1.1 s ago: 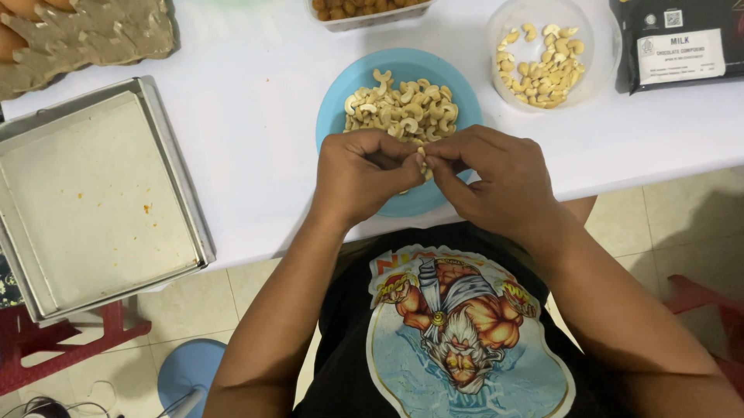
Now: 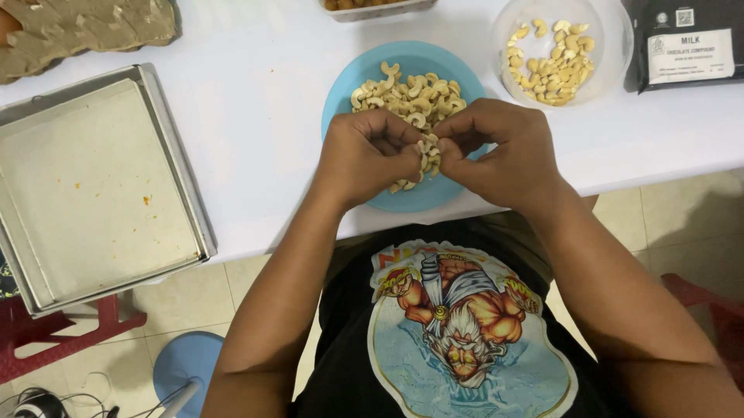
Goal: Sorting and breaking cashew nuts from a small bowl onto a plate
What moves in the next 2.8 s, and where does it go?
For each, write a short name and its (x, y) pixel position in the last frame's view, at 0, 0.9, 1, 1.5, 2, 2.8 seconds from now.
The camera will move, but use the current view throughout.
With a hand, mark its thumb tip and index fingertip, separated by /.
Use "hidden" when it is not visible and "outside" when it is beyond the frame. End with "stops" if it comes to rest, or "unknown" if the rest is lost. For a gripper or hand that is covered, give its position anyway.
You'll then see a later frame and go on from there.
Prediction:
left hand: (421, 158)/(421, 147) (385, 145)/(386, 136) (385, 149)/(386, 144) (396, 125)/(374, 143) (430, 157)/(427, 83) (417, 136)/(424, 102)
right hand: (441, 142)/(444, 137) (593, 59)/(581, 73) (609, 43)/(595, 62) (535, 88)/(535, 30) (590, 30)/(569, 25) (575, 44)/(566, 45)

